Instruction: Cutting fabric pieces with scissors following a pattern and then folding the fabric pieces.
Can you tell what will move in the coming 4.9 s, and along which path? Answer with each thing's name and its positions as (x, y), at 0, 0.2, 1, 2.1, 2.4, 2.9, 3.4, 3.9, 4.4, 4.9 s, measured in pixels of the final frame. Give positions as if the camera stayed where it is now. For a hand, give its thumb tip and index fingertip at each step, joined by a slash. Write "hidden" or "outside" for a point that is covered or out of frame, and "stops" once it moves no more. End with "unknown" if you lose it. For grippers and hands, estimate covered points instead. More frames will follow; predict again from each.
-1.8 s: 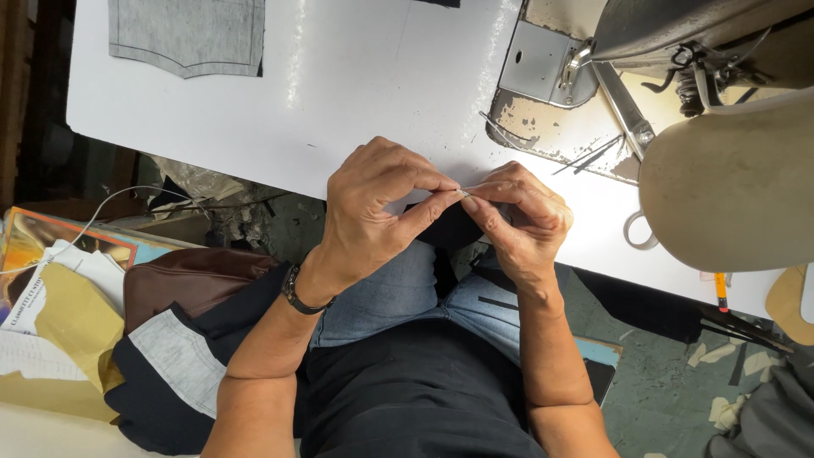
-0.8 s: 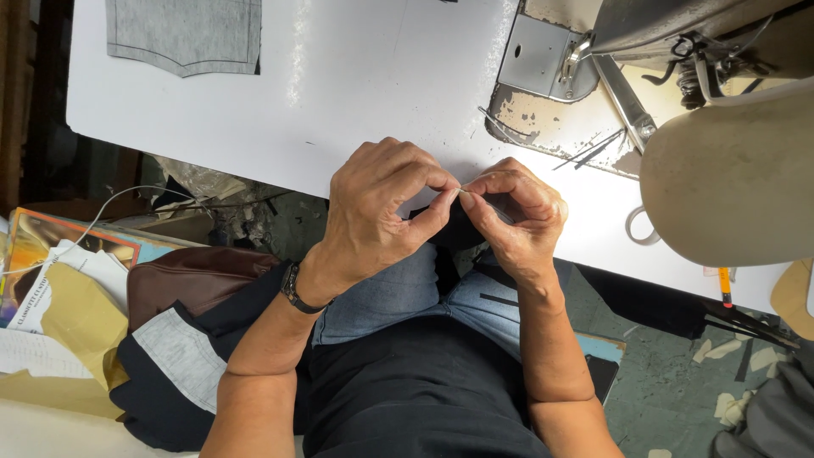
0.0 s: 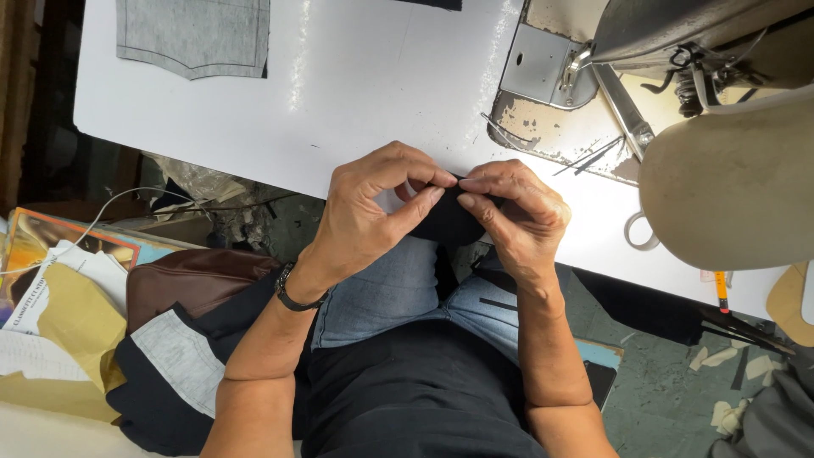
black fabric piece with grey lining: (448, 216) (444, 217) (444, 223) (451, 225) (452, 226) (454, 228) (445, 230) (447, 236) (452, 236) (465, 231)
left hand: (440, 188)/(452, 186) (437, 190)/(447, 177) (437, 182)/(444, 175) (440, 190)/(443, 188) (449, 197)/(453, 188) (448, 194)/(449, 195) (454, 206)/(456, 204) (459, 210)/(457, 213) (465, 210)/(461, 198) (466, 196)/(467, 199)
right hand: (455, 194)/(465, 184) (457, 196)/(470, 176) (457, 189)/(467, 181) (459, 191)/(467, 185) (461, 196)/(468, 190) (458, 196)/(466, 190) (462, 204)/(470, 198) (464, 207)/(470, 204) (466, 208)/(474, 205) (471, 202)/(482, 200)

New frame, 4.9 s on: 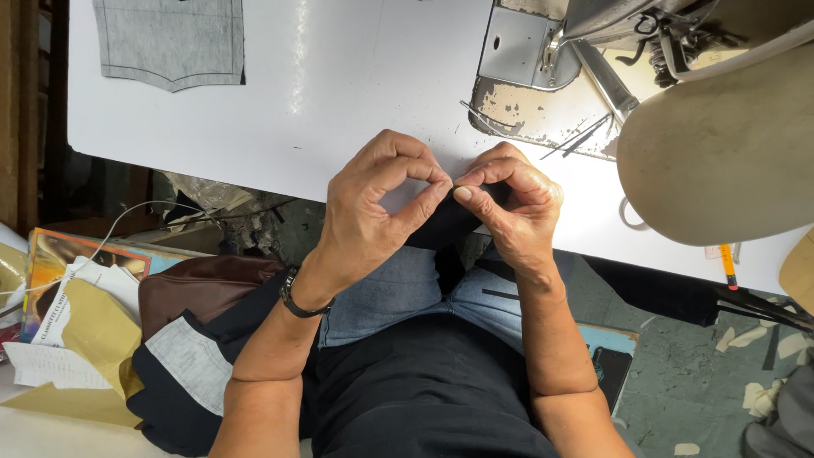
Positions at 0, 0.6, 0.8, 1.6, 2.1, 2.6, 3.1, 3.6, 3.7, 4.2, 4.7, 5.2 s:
black fabric piece with grey lining: (448, 219) (448, 215) (430, 198) (422, 190) (423, 196) (418, 194) (391, 163) (388, 152) (390, 151) (403, 169) (434, 206) (446, 221)
left hand: (444, 183)/(445, 185) (446, 180)/(447, 170) (416, 160)/(413, 154) (388, 142)/(386, 142) (393, 147)/(390, 145) (389, 143)/(388, 139) (341, 118)/(346, 119) (340, 115)/(340, 114) (339, 115)/(338, 113) (358, 125)/(359, 125) (411, 163)/(407, 157) (435, 187)/(433, 176)
right hand: (453, 189)/(465, 186) (457, 182)/(463, 177) (484, 181)/(470, 151) (458, 209)/(466, 185) (465, 206)/(471, 186) (463, 208)/(467, 190) (443, 195)/(442, 172) (431, 181)/(434, 160) (431, 182)/(432, 162) (452, 179)/(445, 171) (440, 187)/(474, 150) (446, 207)/(448, 174)

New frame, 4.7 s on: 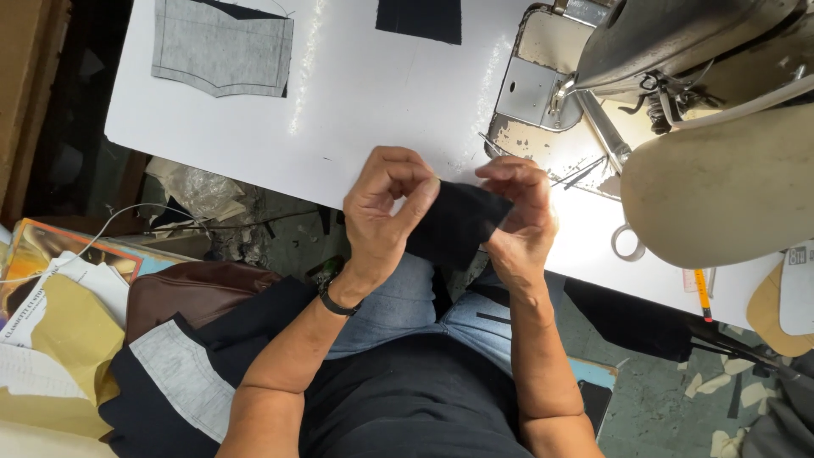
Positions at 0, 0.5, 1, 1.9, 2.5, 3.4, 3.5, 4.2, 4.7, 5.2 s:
black fabric piece with grey lining: (455, 221) (466, 235) (478, 246) (512, 257) (518, 246) (493, 261) (492, 257) (518, 190) (515, 196) (509, 204)
left hand: (437, 181)/(435, 175) (459, 203)/(459, 193) (470, 216)/(466, 205) (492, 218)/(490, 213) (504, 228)/(506, 229) (488, 214)/(489, 210) (494, 209)/(492, 208) (497, 179)/(497, 192) (492, 177)/(507, 176) (506, 187)/(500, 178)
right hand: (462, 204)/(493, 175) (467, 222)/(468, 194) (470, 220)/(477, 210) (501, 227)/(506, 217) (510, 213)/(516, 205) (492, 236)/(487, 253) (496, 240)/(489, 214) (542, 178)/(531, 134) (527, 192)/(512, 149) (517, 188)/(517, 176)

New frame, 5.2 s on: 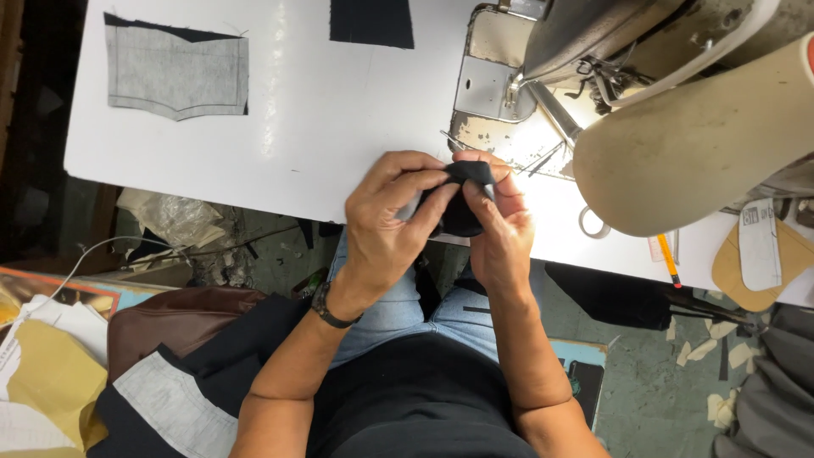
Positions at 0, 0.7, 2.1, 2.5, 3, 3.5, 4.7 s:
black fabric piece with grey lining: (463, 198) (390, 215) (390, 188) (400, 209) (419, 206) (425, 209) (431, 219)
thin metal rod tool: (677, 244) (677, 244) hidden hidden (688, 230) (700, 281) (497, 247)
left hand: (457, 183)/(449, 175) (382, 196)/(388, 189) (388, 167)/(403, 153) (359, 164)/(379, 151) (374, 170)/(395, 153) (398, 176)/(426, 165) (427, 198)/(434, 184)
right hand: (470, 183)/(469, 171) (626, 206)/(632, 192) (665, 208)/(667, 196) (671, 244)/(674, 228) (695, 262)/(694, 241) (717, 348)/(727, 328) (561, 284)/(568, 287)

